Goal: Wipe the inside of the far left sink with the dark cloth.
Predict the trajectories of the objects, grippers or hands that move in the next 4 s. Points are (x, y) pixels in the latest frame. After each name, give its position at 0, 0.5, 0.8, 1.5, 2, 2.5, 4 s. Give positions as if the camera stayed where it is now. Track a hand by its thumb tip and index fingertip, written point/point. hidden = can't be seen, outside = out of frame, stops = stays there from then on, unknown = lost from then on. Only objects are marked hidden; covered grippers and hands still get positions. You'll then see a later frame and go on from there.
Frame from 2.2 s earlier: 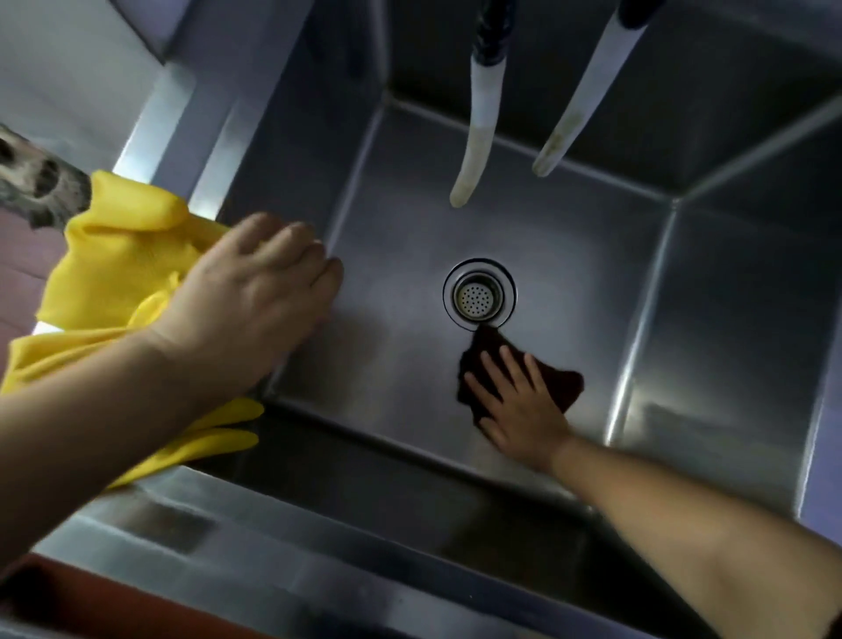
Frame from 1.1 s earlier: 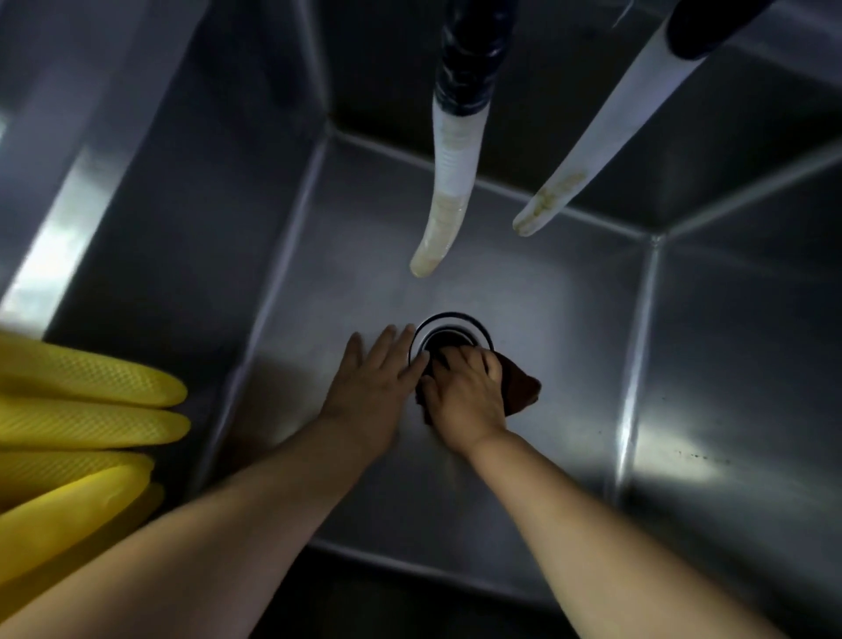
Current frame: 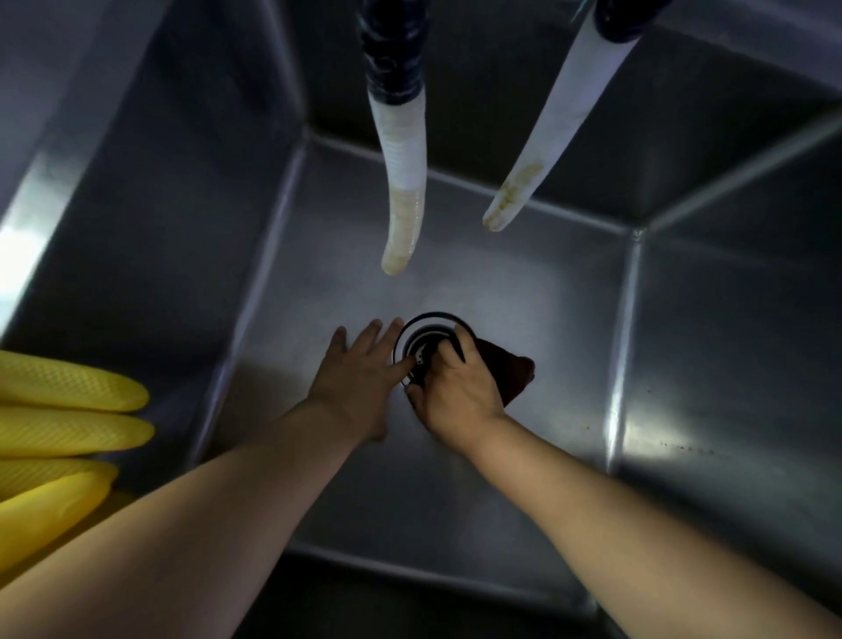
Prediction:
dark brown cloth: (471, 372) (491, 398) (502, 394) (468, 376) (471, 380) (547, 332) (471, 259)
left hand: (384, 428)/(417, 343) (384, 425)/(416, 340) (386, 428)/(412, 332) (382, 425)/(418, 344) (384, 426)/(421, 344) (389, 424)/(405, 314) (344, 427)/(317, 394)
right hand: (403, 378)/(417, 355) (476, 426)/(468, 403) (480, 411)/(473, 369) (429, 387)/(429, 375) (428, 382)/(430, 375) (503, 328)/(529, 286) (428, 270)/(433, 221)

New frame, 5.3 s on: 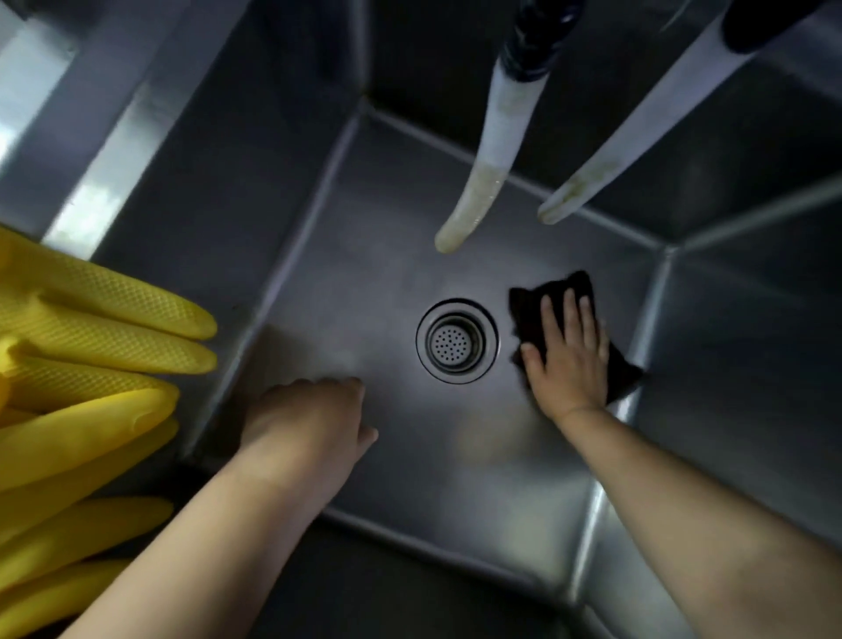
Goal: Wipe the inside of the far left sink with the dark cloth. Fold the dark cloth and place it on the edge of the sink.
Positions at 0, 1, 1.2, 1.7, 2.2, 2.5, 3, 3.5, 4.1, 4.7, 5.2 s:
dark brown cloth: (568, 340) (604, 372) (571, 483) (510, 603) outside outside hidden hidden hidden hidden hidden
left hand: (382, 414)/(358, 388) (389, 438)/(370, 400) (382, 442)/(359, 415) (379, 436)/(363, 390) (338, 546)/(334, 482) (352, 637)/(363, 526) unknown
right hand: (528, 346)/(547, 303) (570, 381)/(597, 338) (528, 500)/(556, 441) (510, 594)/(491, 570) outside/(421, 622) outside unknown

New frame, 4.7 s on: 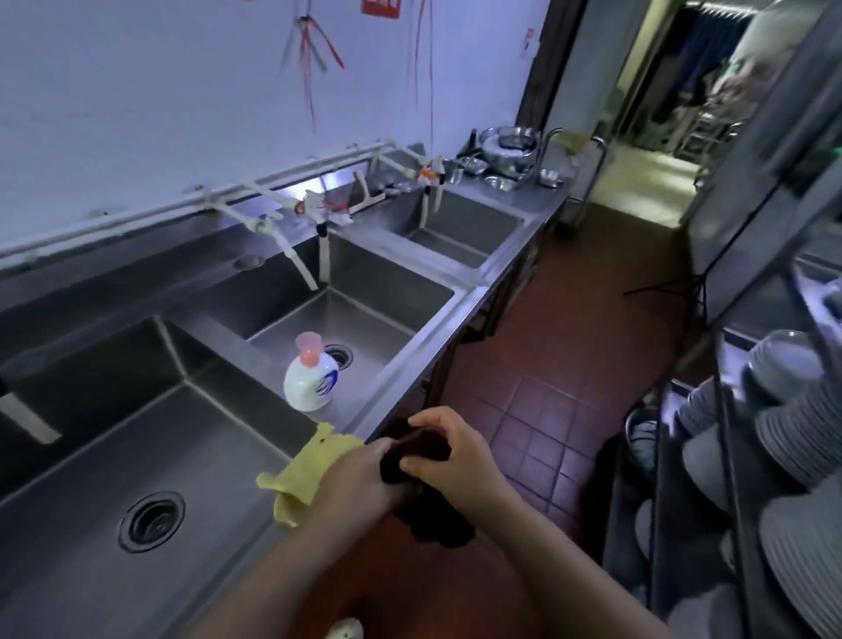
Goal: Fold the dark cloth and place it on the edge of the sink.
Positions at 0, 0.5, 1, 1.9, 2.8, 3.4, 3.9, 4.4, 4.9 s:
dark brown cloth: (426, 487) (474, 322) (540, 286) (548, 212) (502, 190) (485, 190) (480, 198) (481, 193) (485, 185)
left hand: (419, 484)/(416, 470) (481, 315)/(482, 313) (544, 264)/(546, 261) (530, 208)/(532, 209) (494, 193)/(487, 192) (479, 198)/(476, 194) (477, 204)/(468, 213) (477, 193)/(476, 189) (484, 187)/(480, 182)
right hand: (403, 464)/(408, 429) (499, 352)/(504, 337) (554, 312)/(556, 307) (566, 204)/(565, 203) (509, 182)/(503, 176) (489, 180)/(482, 176) (491, 190)/(485, 187) (489, 194)/(481, 191) (488, 180)/(484, 181)

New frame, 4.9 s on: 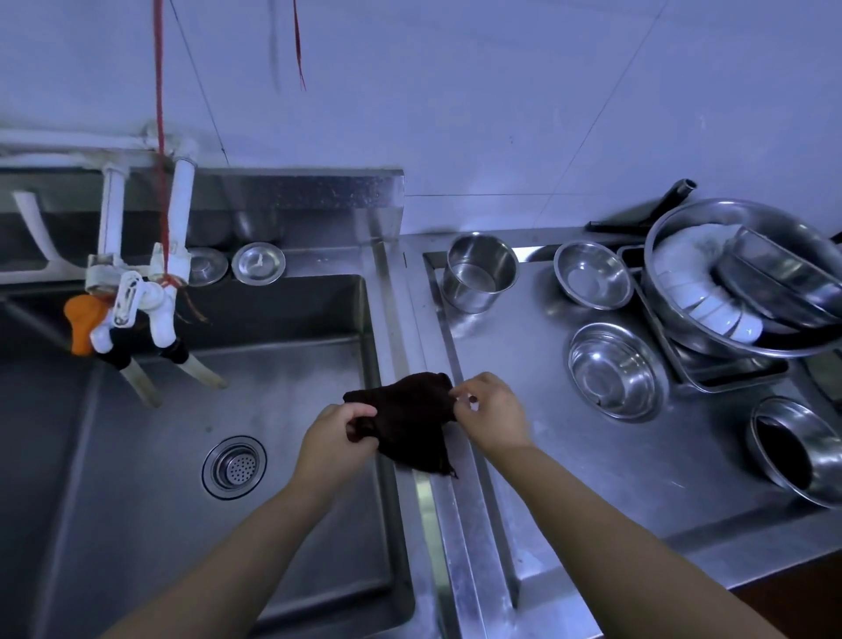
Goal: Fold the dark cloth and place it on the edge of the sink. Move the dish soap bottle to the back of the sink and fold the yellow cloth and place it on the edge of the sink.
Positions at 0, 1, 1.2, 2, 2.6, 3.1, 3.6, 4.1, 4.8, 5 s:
dark brown cloth: (408, 420) (320, 397) (300, 401) (197, 461) (290, 419) (388, 403) (407, 399) (387, 401) (411, 387) (411, 387)
left hand: (372, 437)/(379, 411) (172, 403)/(159, 376) (111, 413)/(135, 391) (115, 485)/(96, 452) (239, 498)/(252, 460) (348, 388)/(349, 378) (373, 403)/(369, 378) (295, 432)/(304, 422) outside unknown
right hand: (460, 401)/(449, 395) (410, 376)/(401, 383) (394, 376)/(381, 376) (113, 444)/(64, 463) (224, 381)/(244, 391) (433, 345)/(431, 359) (441, 378)/(441, 366) (397, 373)/(386, 364) outside outside

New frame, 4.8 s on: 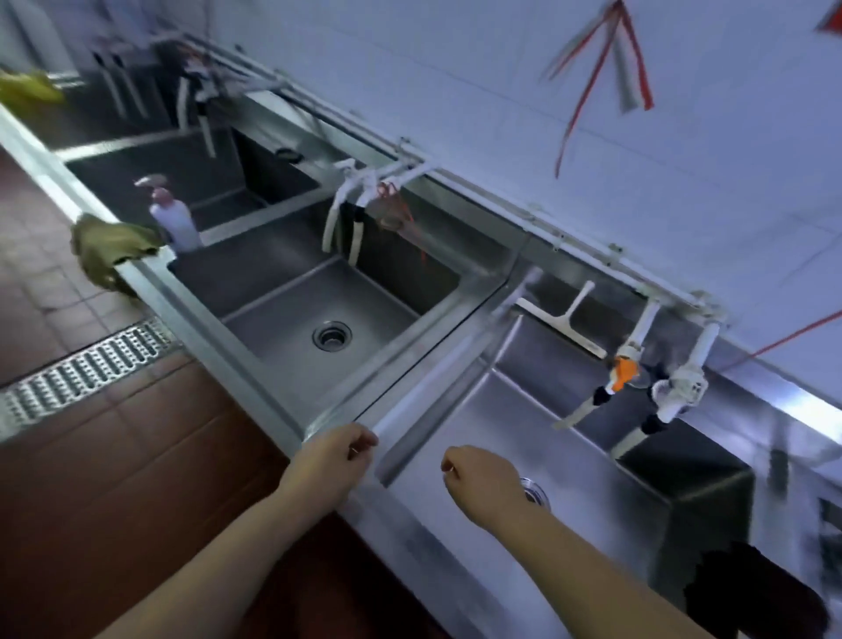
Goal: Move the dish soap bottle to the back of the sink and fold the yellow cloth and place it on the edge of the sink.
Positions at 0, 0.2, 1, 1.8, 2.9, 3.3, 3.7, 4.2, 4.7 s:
white soap bottle with pink pump: (172, 219) (172, 219) (172, 219) (163, 217) (213, 270) (261, 445) outside outside outside
yellow cloth: (111, 250) (111, 250) (111, 250) (109, 248) (178, 246) (252, 389) (323, 546) outside (575, 542)
left hand: (369, 452)/(378, 443) (216, 432)/(227, 423) outside (15, 211)/(19, 203) (133, 197)/(108, 188) (210, 317)/(185, 306) (300, 506)/(278, 481) (570, 626)/(556, 605) (643, 513)/(633, 500)
right hand: (457, 466)/(451, 471) (338, 438)/(335, 447) (128, 275)/(133, 284) (136, 172)/(129, 156) (176, 221)/(192, 220) (223, 390)/(252, 390) outside outside outside

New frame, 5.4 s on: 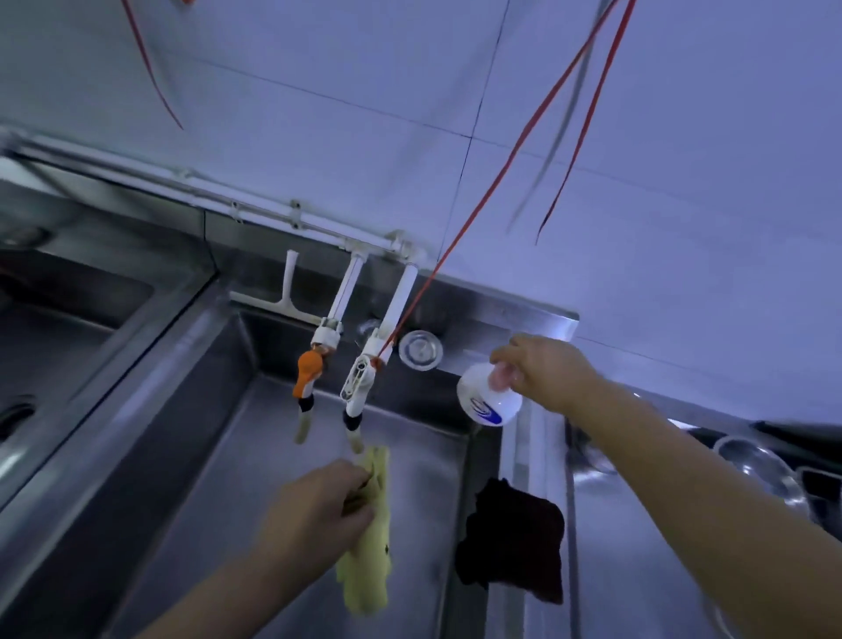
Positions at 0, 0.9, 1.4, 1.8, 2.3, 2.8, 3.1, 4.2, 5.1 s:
white soap bottle with pink pump: (489, 393) (474, 344) stops
yellow cloth: (367, 531) (375, 514) (369, 567) outside outside outside outside outside outside
left hand: (374, 499)/(359, 496) (376, 489)/(364, 488) (372, 535)/(353, 532) (253, 601)/(215, 634) outside outside outside outside outside
right hand: (505, 377)/(492, 359) (499, 331)/(477, 293) (429, 510)/(411, 445) (352, 623)/(349, 603) outside outside outside outside outside

